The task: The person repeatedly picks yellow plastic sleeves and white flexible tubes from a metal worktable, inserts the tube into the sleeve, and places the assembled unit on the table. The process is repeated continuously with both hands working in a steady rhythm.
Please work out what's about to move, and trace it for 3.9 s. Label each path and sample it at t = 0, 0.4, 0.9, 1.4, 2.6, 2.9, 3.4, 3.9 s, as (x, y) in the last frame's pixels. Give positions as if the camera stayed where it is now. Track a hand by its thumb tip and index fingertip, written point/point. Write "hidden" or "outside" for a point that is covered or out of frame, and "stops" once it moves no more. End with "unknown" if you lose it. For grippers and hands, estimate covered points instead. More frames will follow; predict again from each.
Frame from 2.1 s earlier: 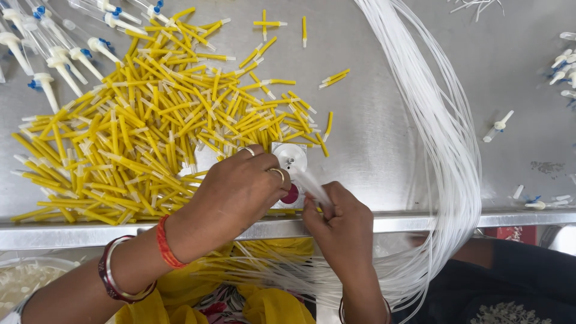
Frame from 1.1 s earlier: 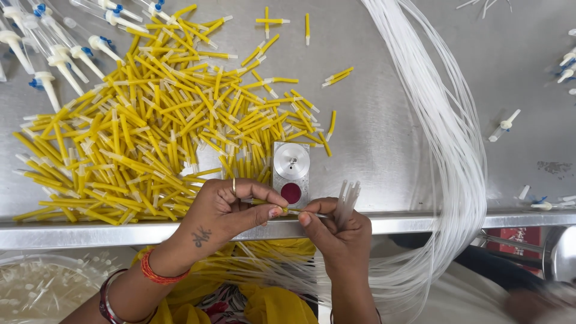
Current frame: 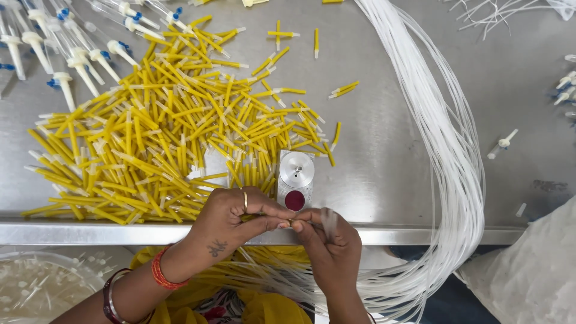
bundle of white flexible tubes: (459, 180) (450, 168) (451, 168) (452, 179) (452, 178) (449, 177) (448, 175) (445, 171)
yellow plastic sleeve: hidden hidden hidden (264, 191) (280, 218) (276, 218) (276, 218) hidden
left hand: (280, 222)/(288, 213) (275, 229)/(279, 222) (222, 174)/(231, 169) (268, 195)/(276, 188) (274, 219)/(282, 212) (274, 221)/(283, 211) (272, 222)/(279, 211) (245, 252)/(245, 249)
right hand: (298, 222)/(300, 216) (294, 222)/(293, 219) (330, 203)/(330, 200) (317, 212)/(321, 205) (298, 221)/(301, 218) (296, 221)/(300, 217) (293, 221)/(295, 219) (326, 223)/(313, 206)

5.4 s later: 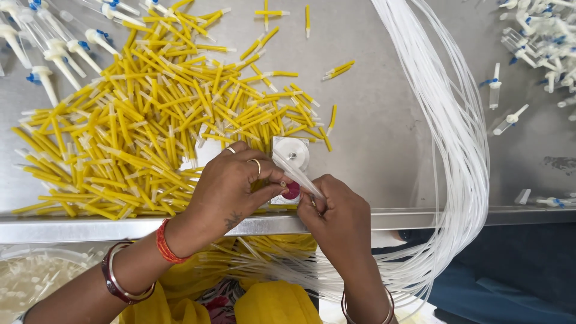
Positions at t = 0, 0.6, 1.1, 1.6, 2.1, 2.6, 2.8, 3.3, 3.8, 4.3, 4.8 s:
bundle of white flexible tubes: (463, 166) (462, 162) (464, 166) (466, 164) (469, 153) (476, 163) (473, 162) (476, 168) (471, 165) stops
yellow plastic sleeve: (282, 184) (272, 198) (278, 206) (273, 207) hidden hidden hidden hidden hidden hidden hidden
yellow plastic sleeve: hidden hidden hidden hidden hidden hidden (254, 149) (287, 183) (270, 194) (281, 206) (278, 208)
left hand: (282, 191)/(285, 180) (268, 205)/(280, 194) (272, 211)/(281, 199) (274, 212)/(280, 201) (230, 191)/(224, 188) (225, 144)/(222, 132) (246, 165)/(249, 148) (286, 187)/(289, 175) (272, 199)/(274, 190) (275, 210)/(282, 201) (278, 212)/(285, 200)
right hand: (304, 198)/(312, 195) (300, 207)/(302, 202) (297, 210)/(300, 207) (292, 211)/(294, 208) (355, 199)/(341, 188) (345, 191)/(335, 183) (328, 196)/(325, 188) (317, 199)/(323, 195) (316, 207)/(316, 203) (302, 210)/(304, 206) (292, 213)/(293, 208)

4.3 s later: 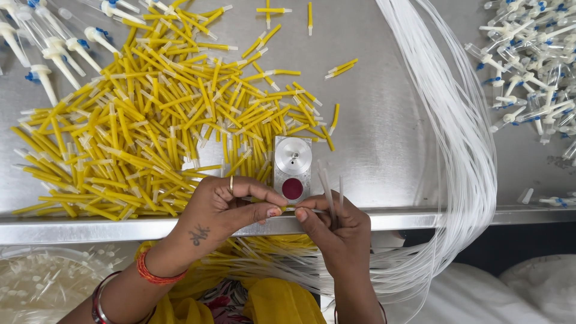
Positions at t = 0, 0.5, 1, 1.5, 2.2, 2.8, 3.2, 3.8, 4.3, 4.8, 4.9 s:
yellow plastic sleeve: (279, 208) (276, 210) (271, 221) hidden hidden hidden hidden hidden hidden hidden hidden
yellow plastic sleeve: hidden hidden hidden hidden (260, 182) (278, 189) (272, 202) (274, 212) (272, 216) hidden hidden
left hand: (273, 211)/(281, 202) (276, 214)/(283, 202) (270, 227)/(273, 219) (187, 155)/(186, 154) (253, 185)/(263, 170) (277, 198)/(278, 187) (271, 212)/(282, 201) (272, 219)/(280, 206) (274, 220)/(282, 208) (225, 221)/(219, 212) (210, 179)/(208, 173)
right hand: (301, 211)/(302, 207) (290, 215)/(292, 209) (301, 215)/(295, 207) (341, 196)/(338, 188) (322, 200)/(325, 189) (313, 203)/(317, 199) (305, 215)/(306, 208) (296, 217)/(300, 215) (290, 219)/(291, 214) (354, 200)/(339, 186) (342, 196)/(335, 189)

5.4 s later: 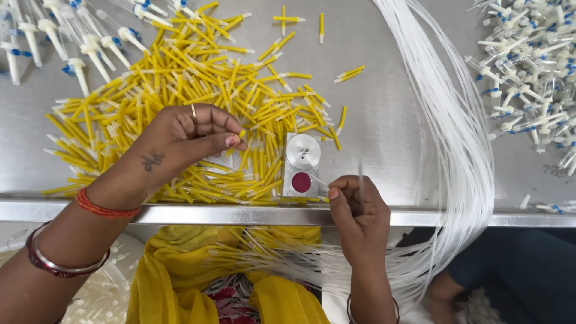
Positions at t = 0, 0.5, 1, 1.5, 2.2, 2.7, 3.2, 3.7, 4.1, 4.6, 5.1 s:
bundle of white flexible tubes: (468, 164) (473, 168) (471, 164) (468, 165) (473, 167) (471, 167) (465, 162) (461, 153) (461, 154) (466, 157) (465, 157)
yellow plastic sleeve: (241, 135) (294, 179) (283, 175) (287, 198) (279, 201) (280, 202) (200, 248) hidden hidden hidden hidden
left hand: (233, 140)/(240, 136) (294, 184)/(294, 177) (289, 184)/(289, 177) (282, 200)/(292, 191) (280, 205)/(288, 195) (283, 206)/(287, 198) (215, 260)/(214, 247) (238, 156)/(230, 147) (247, 157)/(240, 145) (240, 157)/(235, 148) (288, 170)/(290, 159)
right hand: (332, 190)/(333, 186) (321, 193)/(330, 193) (321, 195)/(323, 192) (309, 205)/(310, 200) (296, 206)/(299, 200) (295, 202)/(296, 195) (330, 211)/(322, 199) (324, 181)/(325, 178) (319, 180)/(324, 176) (320, 181)/(324, 175) (320, 184)/(325, 179)

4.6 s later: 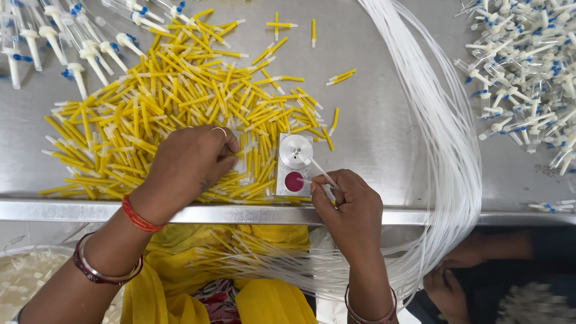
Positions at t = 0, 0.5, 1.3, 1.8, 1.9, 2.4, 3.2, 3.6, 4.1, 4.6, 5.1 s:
bundle of white flexible tubes: (457, 164) (457, 164) (459, 168) (460, 169) (460, 170) (458, 166) (441, 146) (445, 150) (454, 165) (453, 158) (444, 171)
yellow plastic sleeve: hidden (286, 169) (280, 189) (279, 203) (281, 204) (277, 206) hidden hidden hidden hidden hidden
yellow plastic sleeve: hidden hidden hidden hidden hidden hidden hidden hidden (289, 183) (267, 188) (256, 238)
left hand: (235, 163)/(230, 154) (282, 177)/(285, 166) (276, 191)/(276, 186) (277, 205)/(284, 198) (278, 205)/(285, 199) (275, 209)/(283, 199) (225, 216)/(223, 211) (199, 153)/(192, 141) (285, 187)/(288, 180) (275, 189)/(279, 183) (248, 238)/(256, 227)
right hand: (314, 188)/(318, 181) (315, 191)/(319, 186) (314, 200)/(315, 197) (303, 210)/(304, 207) (302, 209)/(304, 207) (291, 212)/(293, 209) (324, 201)/(305, 194) (321, 191)/(318, 183) (314, 193)/(319, 187) (315, 199)/(319, 196) (278, 234)/(280, 230)

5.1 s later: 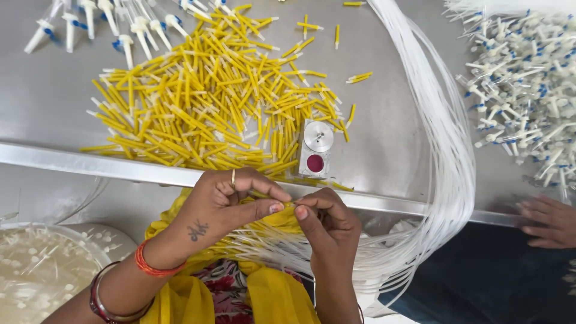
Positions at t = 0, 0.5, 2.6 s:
bundle of white flexible tubes: (452, 157) (465, 176) (479, 146)
yellow plastic sleeve: (283, 206) (262, 236) hidden
left hand: (276, 206)/(283, 197) (258, 241)/(266, 228) outside
right hand: (299, 208)/(301, 205) (280, 233)/(287, 233) (417, 204)/(482, 224)

